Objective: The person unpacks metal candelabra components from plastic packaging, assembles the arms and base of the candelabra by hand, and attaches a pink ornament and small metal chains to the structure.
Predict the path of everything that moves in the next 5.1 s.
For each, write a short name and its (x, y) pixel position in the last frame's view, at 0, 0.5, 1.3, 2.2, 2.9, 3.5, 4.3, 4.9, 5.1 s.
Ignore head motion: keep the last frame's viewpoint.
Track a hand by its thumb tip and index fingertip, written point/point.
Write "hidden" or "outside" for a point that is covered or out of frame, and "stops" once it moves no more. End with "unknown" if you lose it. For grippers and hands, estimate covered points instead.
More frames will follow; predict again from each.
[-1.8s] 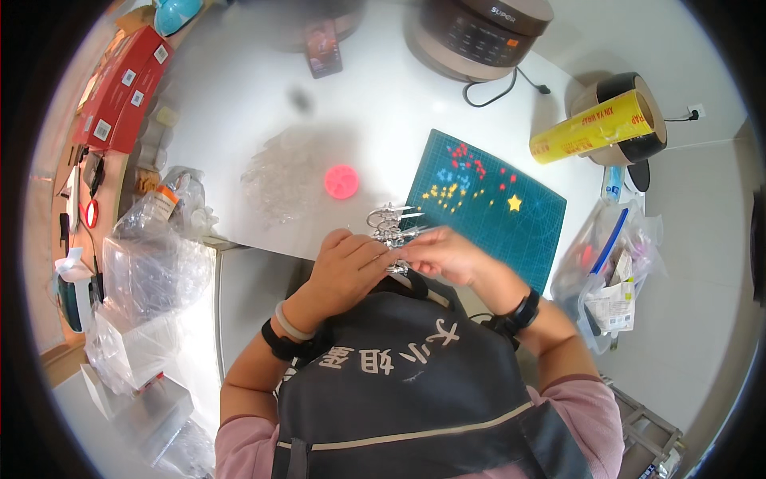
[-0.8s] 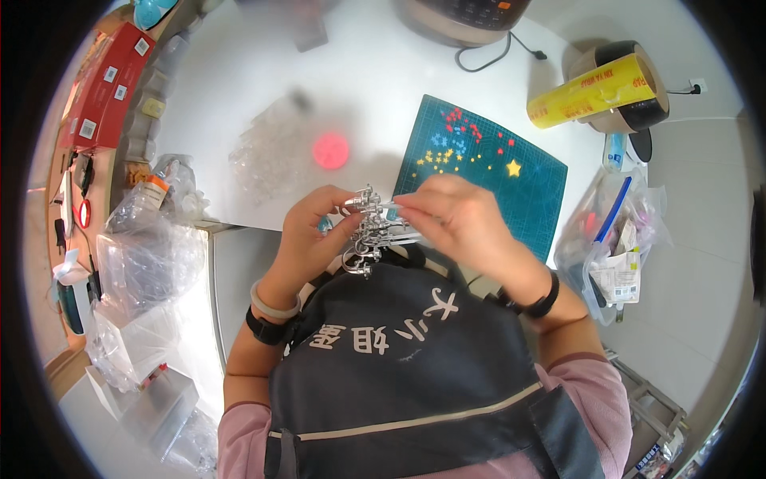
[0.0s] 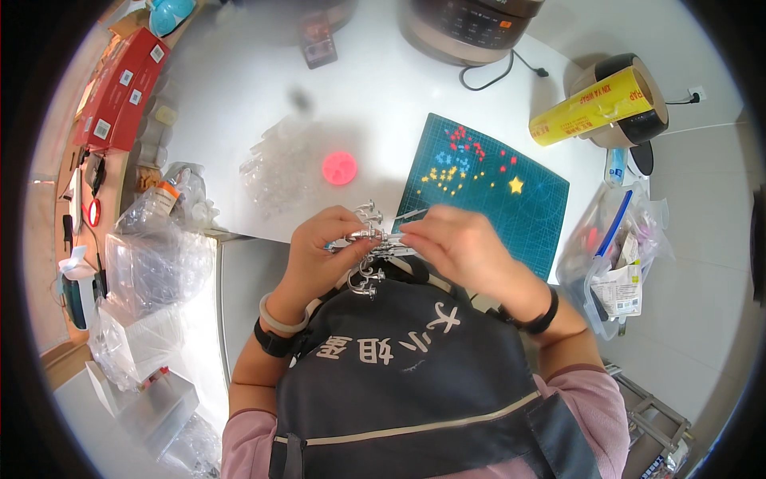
silver candelabra: (371, 244) (370, 253) hidden hidden (350, 244) (333, 246) (356, 247) (360, 257) (361, 256)
thin white candle: (410, 214) (410, 214) (410, 214) (410, 214) (410, 214) (405, 216) (401, 206) (388, 227) (382, 229)
right hand: (414, 242)/(409, 228) (408, 246)/(414, 241) (406, 251)/(407, 245) (399, 252)/(412, 249) (402, 226)/(411, 193) (407, 220)/(407, 216) (420, 207)/(420, 191) (393, 235)/(395, 223) (397, 236)/(400, 226)

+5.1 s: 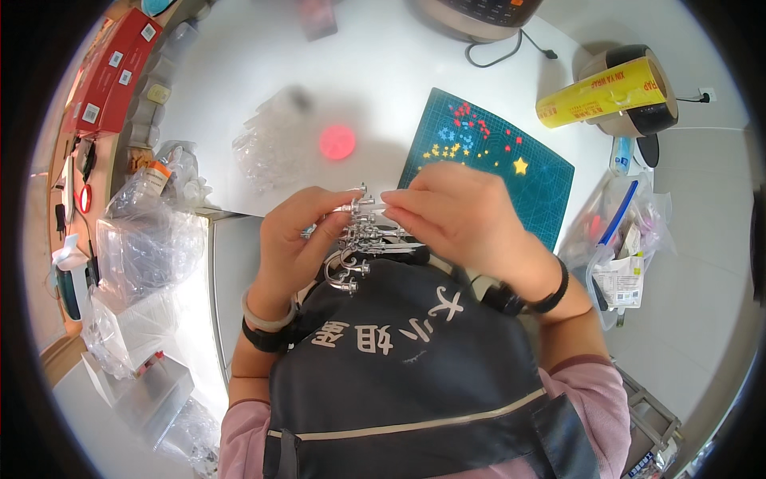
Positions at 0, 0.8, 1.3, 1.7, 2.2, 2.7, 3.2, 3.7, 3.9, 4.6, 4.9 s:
silver candelabra: (358, 236) (363, 243) (365, 242) (362, 242) (365, 248) (365, 248) (333, 210) (351, 163) (364, 142) (369, 191) (371, 195)
thin white candle: (382, 207) (380, 220) (376, 221) (375, 219) (380, 220) (377, 222) hidden hidden hidden hidden hidden
left hand: (342, 214)/(352, 197) (353, 228)/(362, 207) (359, 230)/(366, 210) (355, 227)/(364, 209) (352, 227)/(363, 210) (355, 232)/(364, 212) (311, 173)/(324, 163) (323, 136)/(357, 129) (332, 149)/(357, 132) (361, 196)/(369, 200) (368, 212)/(372, 204)
right hand: (398, 216)/(402, 204) (398, 226)/(402, 218) (393, 230)/(393, 221) (389, 234)/(390, 214) (397, 227)/(401, 218) (393, 231)/(398, 227) (443, 156)/(443, 105) (384, 188)/(376, 163) (395, 161)/(392, 140) (411, 159)/(407, 132) (404, 171)/(403, 157)

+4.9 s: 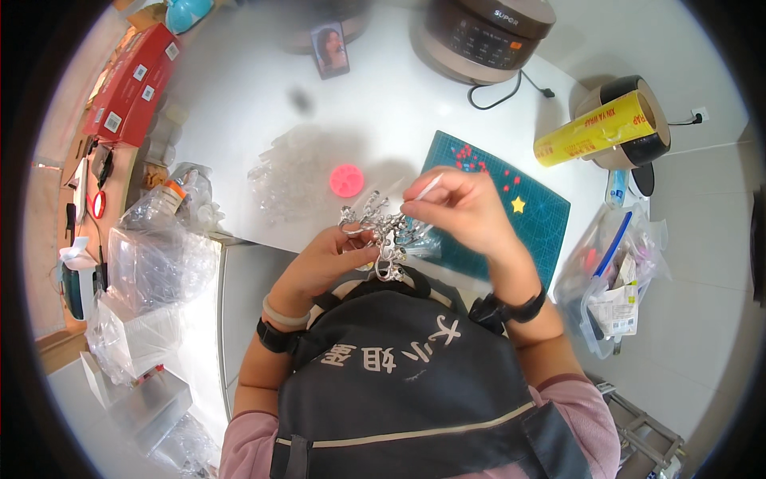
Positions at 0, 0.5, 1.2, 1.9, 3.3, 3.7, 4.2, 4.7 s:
silver candelabra: (379, 234) (371, 261) (362, 266) (365, 267) (370, 250) (365, 252) (363, 251) (369, 255)
left hand: (376, 249)/(379, 241) (356, 273)/(363, 268) (344, 268)/(345, 273) (347, 266)/(349, 271) (350, 251)/(353, 256) (344, 235)/(341, 256) (342, 229)/(351, 228) (352, 246)/(365, 246)
right hand: (409, 214)/(409, 200) (408, 243)/(405, 237) (427, 260)/(420, 251) (432, 263)/(418, 242) (414, 225)/(410, 198) (408, 225)/(408, 213) (412, 222)/(408, 211) (409, 227)/(406, 218)

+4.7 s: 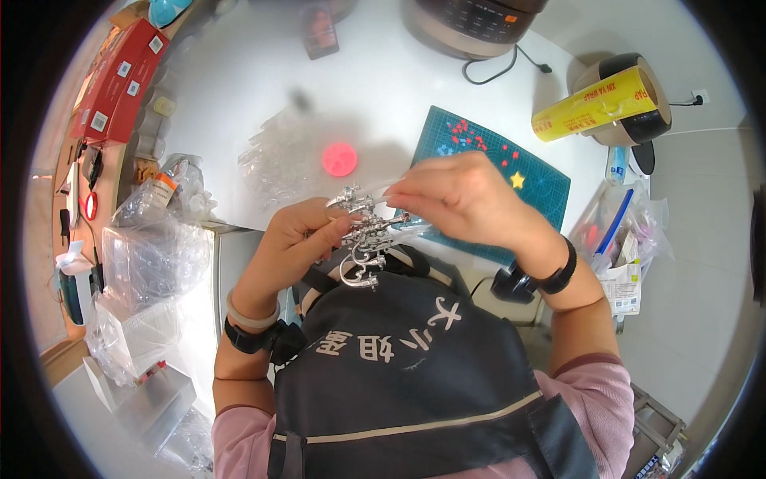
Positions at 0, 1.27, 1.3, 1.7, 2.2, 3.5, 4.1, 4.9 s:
silver candelabra: (363, 234) (359, 202) (359, 202) (355, 189) (352, 186) (349, 174) (350, 185) (357, 183)
left hand: (345, 225)/(359, 225) (351, 215)/(333, 183) (353, 215)/(335, 184) (352, 205)/(344, 184) (343, 206)/(341, 186) (339, 185)/(320, 187) (341, 189)/(311, 189) (349, 195)/(344, 176)
right hand: (403, 202)/(400, 192) (379, 210)/(379, 176) (374, 207)/(375, 177) (364, 194)/(370, 178) (358, 196)/(364, 171) (376, 181)/(377, 147) (365, 185)/(359, 171) (369, 188)/(361, 174)

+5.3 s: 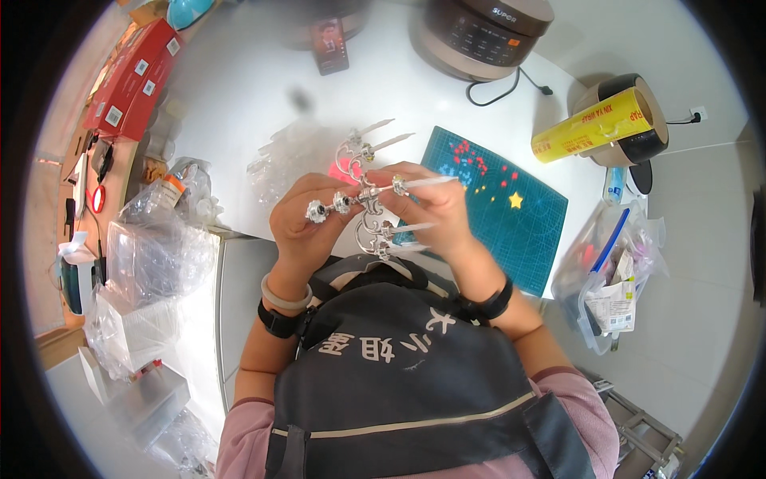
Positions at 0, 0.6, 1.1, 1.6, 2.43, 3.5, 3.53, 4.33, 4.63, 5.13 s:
silver candelabra: (366, 198) (356, 212) (357, 222) (356, 230) (360, 232) (336, 208) (336, 209) (356, 203) (360, 209) (363, 213)
thin white candle: hidden hidden hidden hidden hidden (421, 216) (421, 217) (391, 151) (368, 182) (369, 198)
left hand: (359, 207)/(353, 190) (342, 223)/(343, 211) (343, 230)/(348, 212) (345, 239)/(355, 222) (341, 237)/(360, 223) (317, 204)/(331, 200) (316, 202)/(332, 200) (338, 199)/(338, 196) (340, 208)/(334, 204) (354, 217)/(355, 197)
right hand: (377, 200)/(371, 187) (422, 201)/(417, 188) (424, 219)/(422, 209) (417, 228)/(420, 221) (416, 198)/(412, 174) (422, 222)/(423, 221) (422, 222)/(424, 221) (428, 156)/(407, 133) (399, 183)/(385, 168) (397, 197)/(385, 185)

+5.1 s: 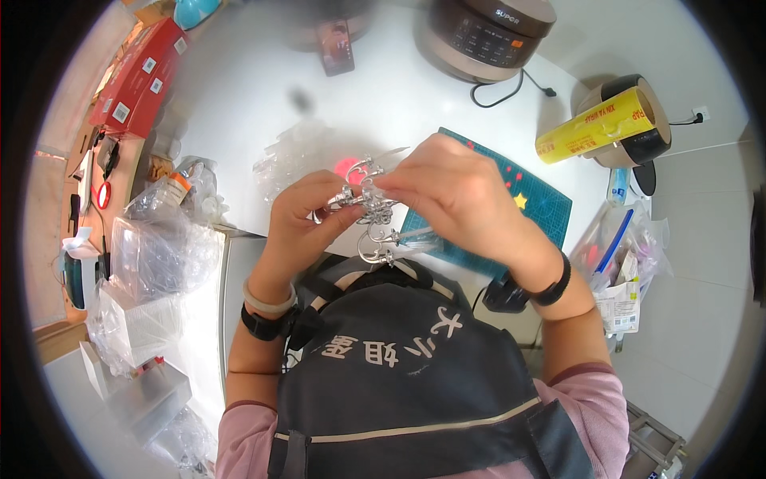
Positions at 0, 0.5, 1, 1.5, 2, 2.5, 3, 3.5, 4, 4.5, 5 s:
silver candelabra: (369, 208) (368, 217) (369, 221) (369, 223) (368, 225) (370, 227) (346, 217) (326, 209) (312, 203) (323, 199) (371, 199)
thin white candle: (375, 192) (385, 197) (385, 207) (383, 214) (385, 216) (386, 218) hidden hidden hidden hidden hidden
small clear plastic bag: (421, 241) (421, 241) (421, 241) (421, 241) (421, 241) (421, 241) (421, 241) (418, 243) (432, 218) (416, 182) hidden
left hand: (359, 212)/(361, 193) (362, 216)/(363, 193) (361, 219)/(362, 202) (362, 225)/(363, 208) (363, 226)/(364, 209) (364, 228)/(367, 209) (338, 205)/(336, 196) (305, 181)/(313, 190) (283, 184)/(302, 173) (310, 182)/(327, 183) (348, 186)/(364, 173)
right hand: (402, 191)/(390, 179) (415, 204)/(407, 191) (407, 210)/(404, 204) (401, 215)/(397, 210) (395, 223)/(391, 212) (404, 220)/(405, 213) (427, 179)/(425, 148) (422, 254)/(416, 233) (427, 210)/(424, 203) (418, 176)/(407, 167) (394, 179)/(394, 170)

